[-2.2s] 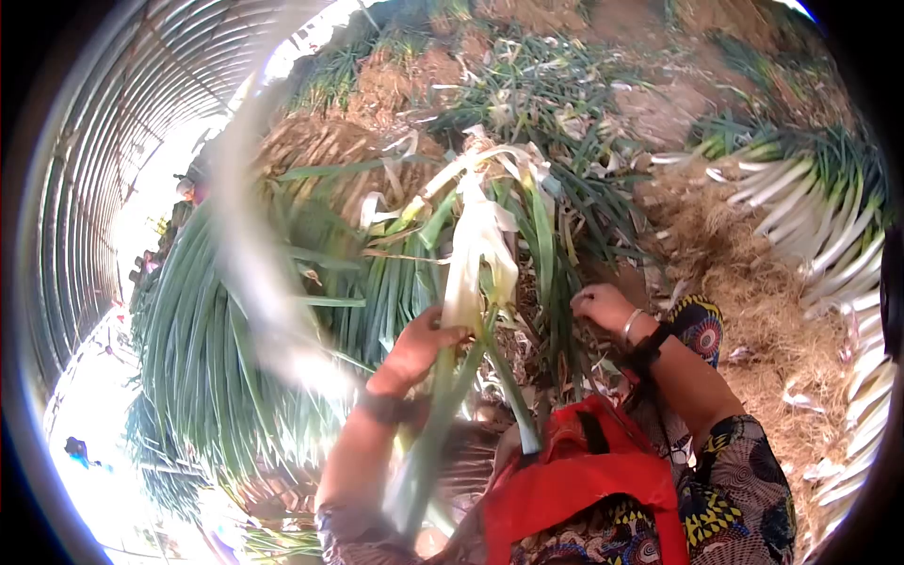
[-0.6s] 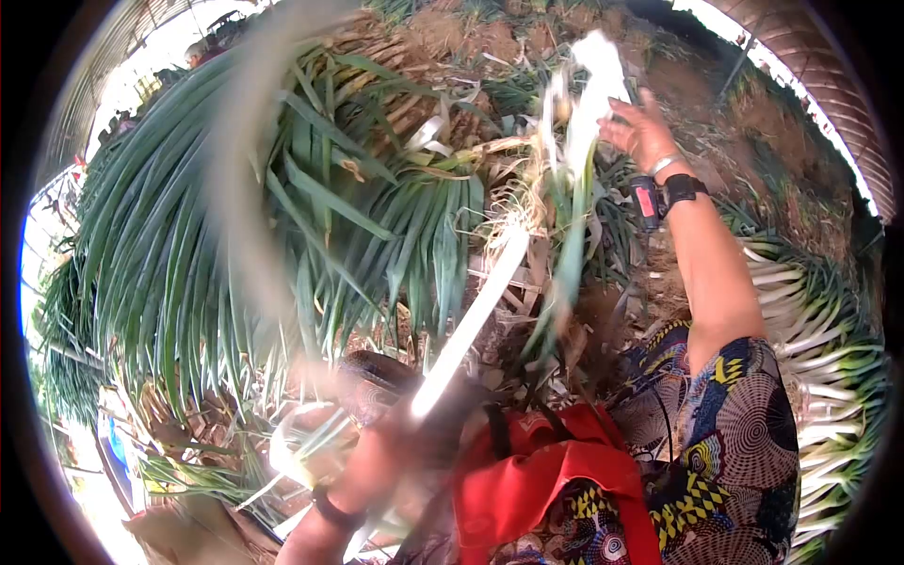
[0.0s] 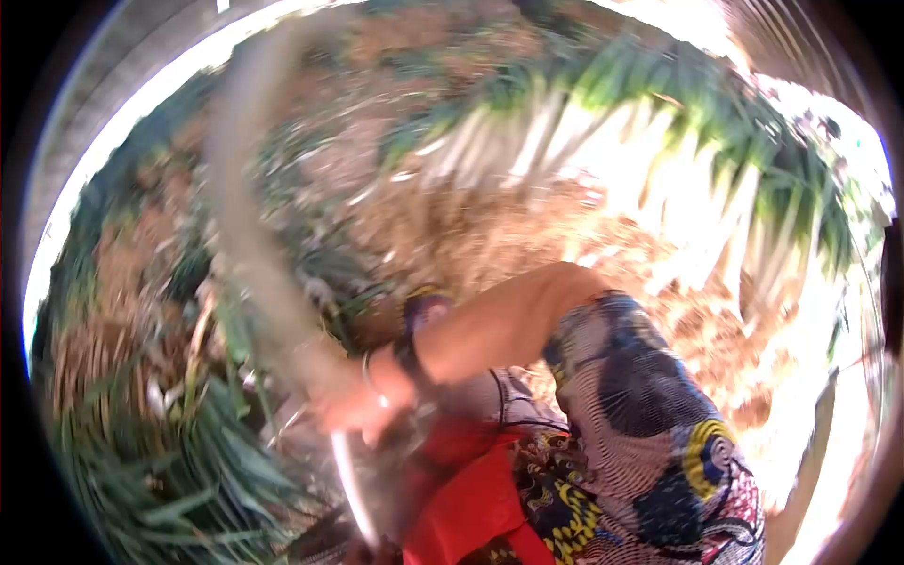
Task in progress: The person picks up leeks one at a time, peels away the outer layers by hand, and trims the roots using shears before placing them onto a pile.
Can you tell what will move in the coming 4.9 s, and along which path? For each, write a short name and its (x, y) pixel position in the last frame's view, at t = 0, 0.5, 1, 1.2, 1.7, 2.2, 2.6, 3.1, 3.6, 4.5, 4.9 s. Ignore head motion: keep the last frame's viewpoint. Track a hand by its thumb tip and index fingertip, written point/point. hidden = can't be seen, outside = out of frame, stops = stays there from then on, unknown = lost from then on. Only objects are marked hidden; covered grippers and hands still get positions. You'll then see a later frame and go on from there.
single leek: (352, 490) (659, 334) (770, 221) (765, 228) hidden hidden hidden hidden hidden hidden hidden
metal trimming tool: hidden hidden hidden hidden hidden hidden hidden (303, 305) (280, 255) (309, 309) (300, 327)
bunch of leeks: hidden hidden hidden hidden hidden hidden hidden hidden hidden (182, 427) (226, 452)

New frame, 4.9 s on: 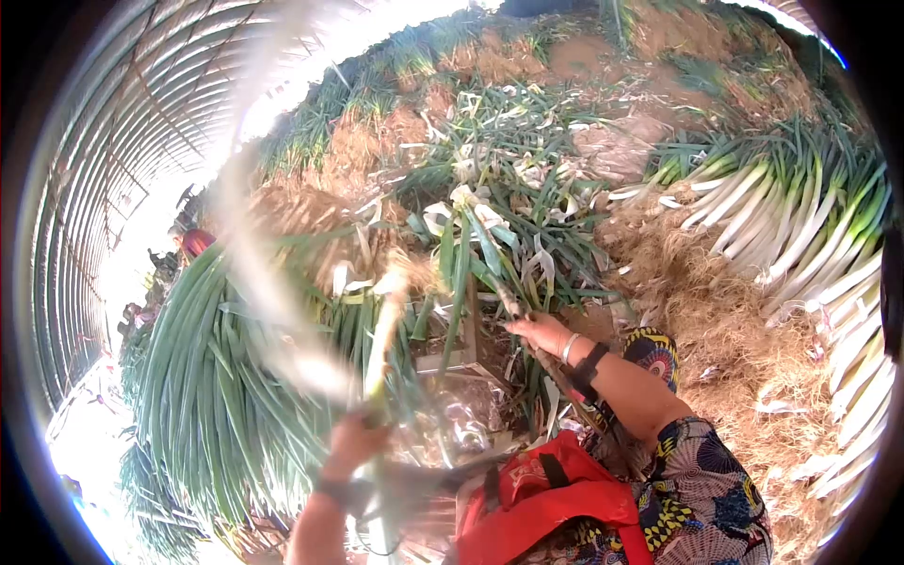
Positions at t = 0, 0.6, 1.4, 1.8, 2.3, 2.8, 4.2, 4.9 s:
metal trimming tool: (514, 308) (505, 339) (456, 443) (430, 388) (446, 450) (452, 434) (424, 310) (472, 324)
bunch of leeks: (377, 367) (407, 379) (409, 400) (406, 397) (407, 400) (407, 402) (407, 363) (434, 390)
left hand: (393, 431)/(375, 411) (405, 435)/(406, 417) (405, 422)/(403, 424) (397, 421)/(397, 424) (396, 417)/(396, 422) (393, 420)/(392, 413) (411, 380)/(411, 381) (390, 353)/(388, 355)
right hand: (506, 323)/(515, 329) (502, 364)/(507, 356) (475, 465)/(490, 447) (441, 409)/(457, 399) (469, 471)/(482, 451) (470, 452)/(481, 434) (436, 335)/(440, 329) (480, 339)/(491, 329)

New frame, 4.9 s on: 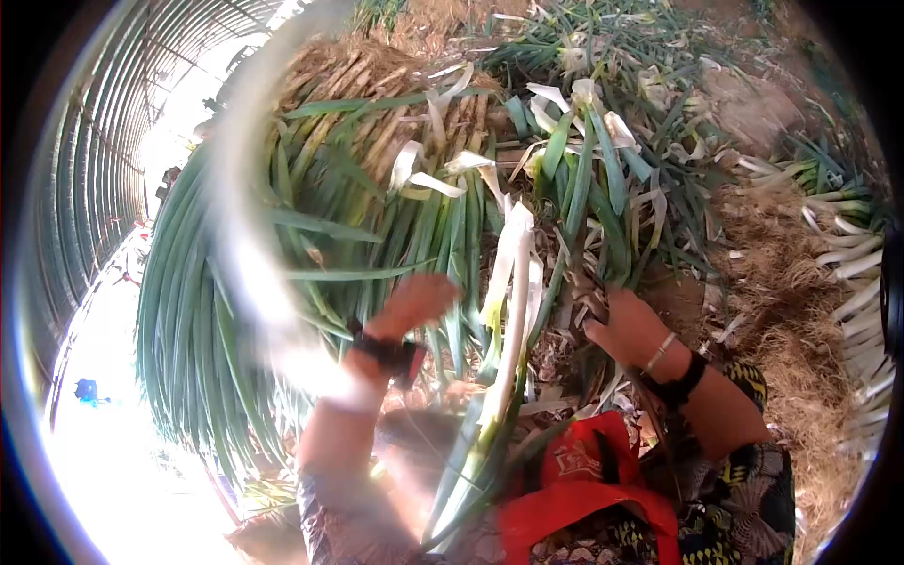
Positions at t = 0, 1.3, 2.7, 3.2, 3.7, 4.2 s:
metal trimming tool: (585, 292) (589, 317) (520, 389) (545, 369) (515, 391) (505, 282)
bunch of leeks: (506, 360) (482, 387) (482, 365) (456, 399) (473, 351) (472, 332)
left hand: (458, 296)/(454, 295) (461, 391)/(449, 378) (462, 371)/(448, 359) (413, 376)/(410, 362) (456, 345)/(449, 334) (472, 328)/(457, 320)
right hand: (592, 322)/(607, 306) (589, 351)/(606, 339) (530, 423)/(547, 402) (551, 404)/(572, 388) (530, 424)/(550, 416) (512, 310)/(523, 307)

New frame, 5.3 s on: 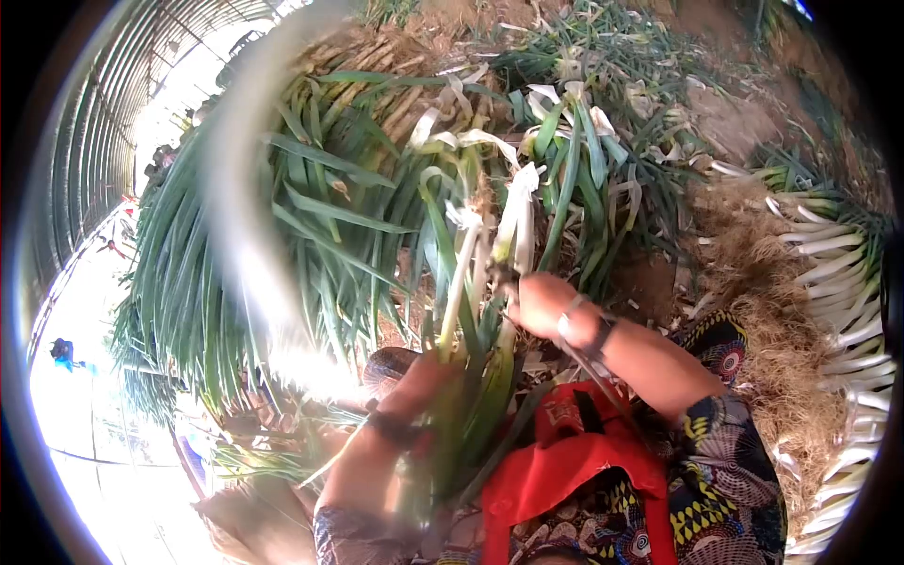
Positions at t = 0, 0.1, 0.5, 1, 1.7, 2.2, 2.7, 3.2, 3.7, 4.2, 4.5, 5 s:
metal trimming tool: (504, 280) (508, 264) (496, 259) (523, 318) (559, 403) (553, 425) (562, 371) (544, 288) (510, 324) (519, 318) (537, 283) (566, 251)
bunch of leeks: (468, 336) (471, 338) (473, 345) (477, 341) (478, 347) (482, 350) (484, 346) (483, 340) (485, 332) (481, 341) (482, 341) (474, 332)
left hand: (463, 366)/(458, 366) (461, 370)/(455, 369) (462, 370)/(458, 372) (463, 378)/(462, 374) (467, 372)/(470, 376) (472, 382)/(478, 373) (478, 380)/(486, 371) (468, 377)/(475, 371) (465, 373)/(474, 362) (468, 374)/(476, 363) (466, 373)/(473, 363) (445, 366)/(448, 356)
right hand: (516, 312)/(518, 303) (520, 291)/(520, 283) (510, 294)/(513, 287) (540, 338)/(535, 325) (576, 438)/(595, 415) (571, 465)/(592, 435) (580, 405)/(598, 390) (555, 314)/(574, 311) (532, 352)/(541, 345) (530, 348)/(541, 338) (545, 307)/(556, 301) (543, 266)/(551, 235)

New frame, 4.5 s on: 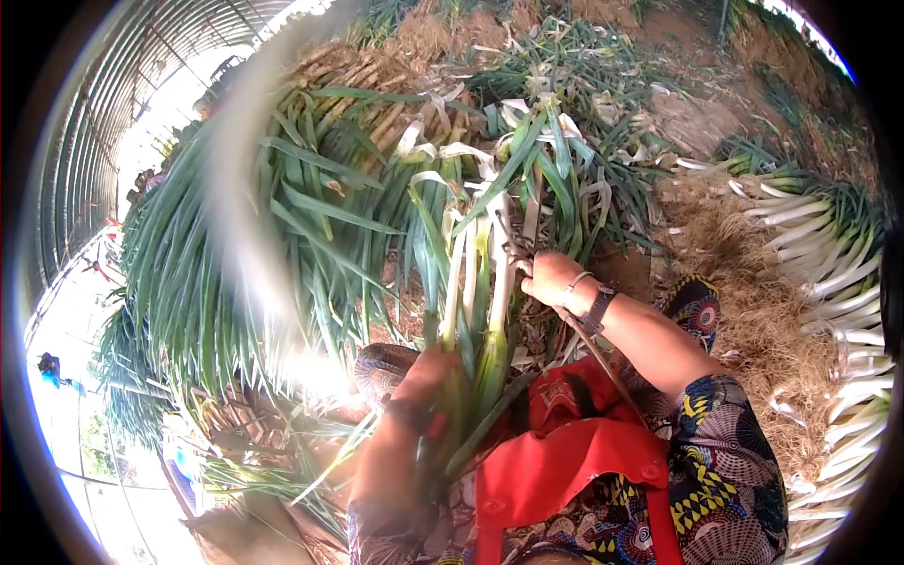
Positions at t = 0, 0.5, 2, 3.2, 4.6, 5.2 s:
metal trimming tool: (518, 257) (540, 219) hidden (576, 273) stops
bunch of leeks: (470, 328) (462, 317) (466, 265) (420, 292) (430, 327) (433, 334)
clump of leek peelings: hidden hidden hidden (481, 231) (572, 94) (497, 192)
left hand: (457, 359)/(463, 351) (437, 350)/(438, 342) (480, 295)/(456, 275) (430, 344)/(427, 324) (402, 447)/(405, 431) (405, 455)/(410, 426)
right hand: (527, 282)/(537, 279) (523, 242)/(527, 214) (503, 260)/(496, 265) (578, 115)/(573, 117) (569, 48)/(561, 36) (478, 177)/(480, 169)

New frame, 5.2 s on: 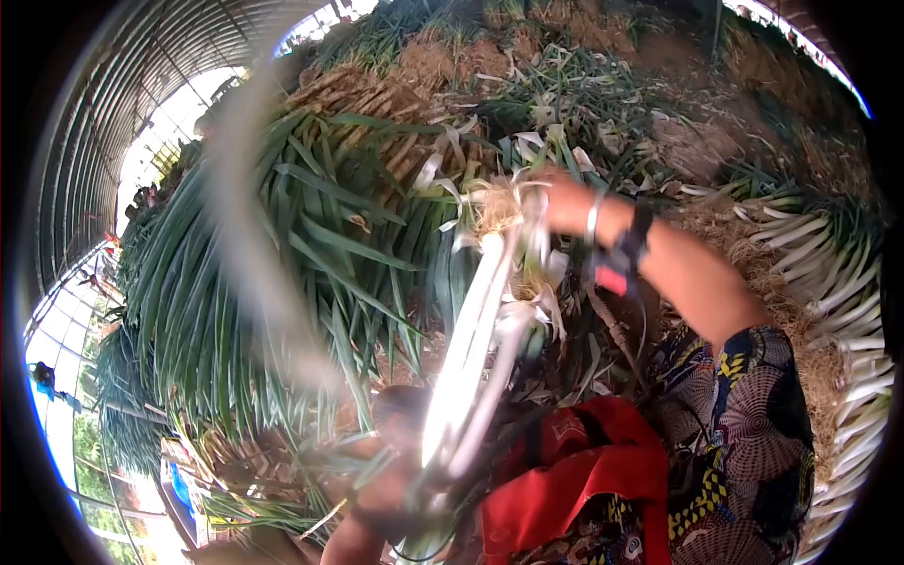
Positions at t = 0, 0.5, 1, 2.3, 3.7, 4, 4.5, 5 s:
bunch of leeks: (466, 374) (412, 373) (432, 367) (427, 388) (614, 333) (670, 305) (718, 292) (707, 283)
clump of leek peelings: (537, 233) (516, 389) (577, 27) hidden hidden hidden hidden hidden
left hand: (442, 496)/(446, 467) (432, 465)/(428, 442) (442, 466)/(435, 443) (444, 478)/(441, 444) (713, 327)/(736, 315) (834, 364)/(848, 377) (832, 409)/(856, 415) unknown
right hand: (519, 218)/(520, 210) (575, 410)/(552, 402) (484, 185)/(464, 165) (473, 294)/(469, 263) (621, 201)/(623, 203) (633, 259)/(623, 173) (635, 328)/(612, 307) (723, 252)/(730, 247)

